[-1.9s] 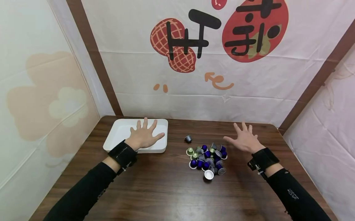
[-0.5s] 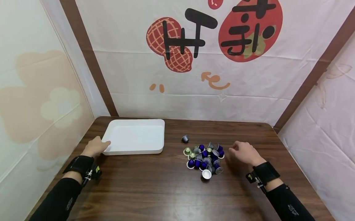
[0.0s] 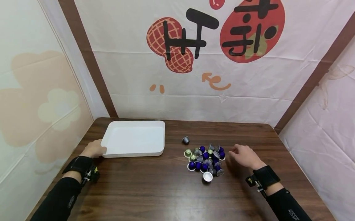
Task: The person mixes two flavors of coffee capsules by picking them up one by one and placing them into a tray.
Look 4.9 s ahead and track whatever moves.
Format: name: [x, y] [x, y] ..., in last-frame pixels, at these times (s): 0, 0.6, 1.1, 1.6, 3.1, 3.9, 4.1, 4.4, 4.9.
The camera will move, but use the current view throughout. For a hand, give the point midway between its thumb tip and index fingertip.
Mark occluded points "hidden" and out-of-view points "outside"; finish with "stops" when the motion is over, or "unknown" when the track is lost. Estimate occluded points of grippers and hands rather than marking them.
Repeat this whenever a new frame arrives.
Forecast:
white rectangular tray: [134, 139] [136, 144] [139, 151] [143, 159] [147, 172] stops
blue coffee capsule: [222, 156] [222, 156] [222, 156] [222, 156] [223, 156] [223, 155] [220, 151] [210, 149] [186, 153]
left hand: [97, 145] [98, 150] [99, 158] [101, 166] [108, 171] [111, 170] stops
right hand: [223, 152] [222, 152] [220, 154] [218, 155] [213, 157] [213, 155] [210, 152] [199, 150] [176, 154]

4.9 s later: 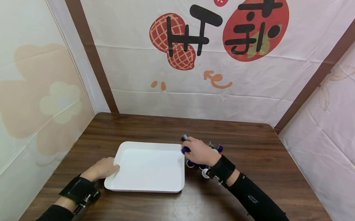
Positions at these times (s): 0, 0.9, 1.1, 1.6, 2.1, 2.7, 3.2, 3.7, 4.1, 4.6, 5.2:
blue coffee capsule: [186, 150] [176, 160] stops
blue coffee capsule: [220, 149] [220, 149] [220, 148] [220, 147] [221, 146] [222, 145] [211, 145] [196, 154] [185, 164] [178, 171] [176, 172]
right hand: [176, 151] [184, 146] [199, 142] [211, 144] [211, 148] [211, 146] [199, 146] [184, 155] [172, 166] [165, 172] [184, 164]

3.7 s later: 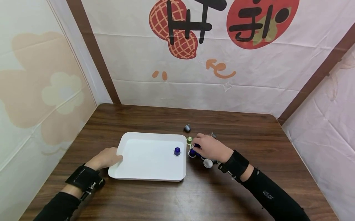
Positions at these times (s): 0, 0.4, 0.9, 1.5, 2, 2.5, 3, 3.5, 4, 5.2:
blue coffee capsule: [196, 146] [184, 156] [177, 162] stops
grey coffee capsule: [207, 164] [207, 164] [207, 164] [207, 164] [206, 164] [205, 164] [203, 165] [192, 157] [170, 162] [166, 149]
right hand: [185, 147] [173, 157] [166, 164] [185, 155] [195, 163] [195, 166] [194, 166] [182, 157] [163, 164] [179, 147]

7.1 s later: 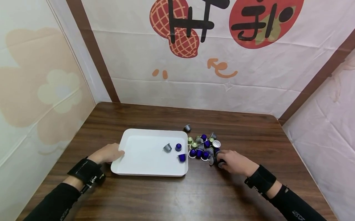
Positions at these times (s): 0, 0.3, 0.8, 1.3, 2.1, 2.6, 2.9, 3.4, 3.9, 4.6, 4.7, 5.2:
blue coffee capsule: [221, 163] [217, 160] [202, 153] [178, 159] [175, 163] stops
blue coffee capsule: [217, 152] [217, 152] [217, 152] [217, 152] [217, 152] [217, 152] [218, 154] [220, 159] [221, 160] [215, 155] [211, 155] [189, 156]
right hand: [212, 165] [208, 162] [191, 154] [168, 161] [179, 154] [208, 151] [210, 154] [211, 158] [212, 160] [204, 155] [200, 155] [179, 157]

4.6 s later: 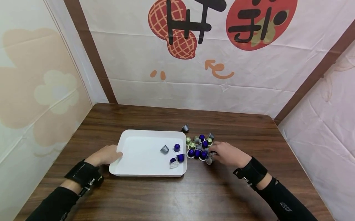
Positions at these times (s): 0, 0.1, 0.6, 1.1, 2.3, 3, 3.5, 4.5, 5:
blue coffee capsule: [214, 154] [209, 155] [188, 156] [169, 164] [164, 168] stops
grey coffee capsule: [210, 160] [210, 160] hidden hidden hidden [210, 161] [211, 163] [205, 159] [191, 154]
right hand: [202, 155] [199, 155] [178, 157] [160, 166] [188, 154] [201, 162] [201, 165] [194, 164] [179, 156]

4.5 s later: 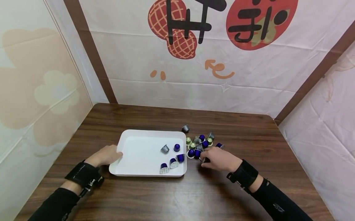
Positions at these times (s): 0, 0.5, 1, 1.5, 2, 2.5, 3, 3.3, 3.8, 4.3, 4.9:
grey coffee capsule: [205, 160] [191, 154] [172, 153] stops
blue coffee capsule: [219, 145] [219, 145] [219, 145] [219, 145] [218, 147] [217, 148] [217, 151] [218, 153] [212, 150] [197, 142] [180, 140]
right hand: [194, 164] [179, 156] [162, 155] [175, 151] [195, 148] [208, 148] [209, 153] [208, 154] [201, 151] [186, 143] [170, 141]

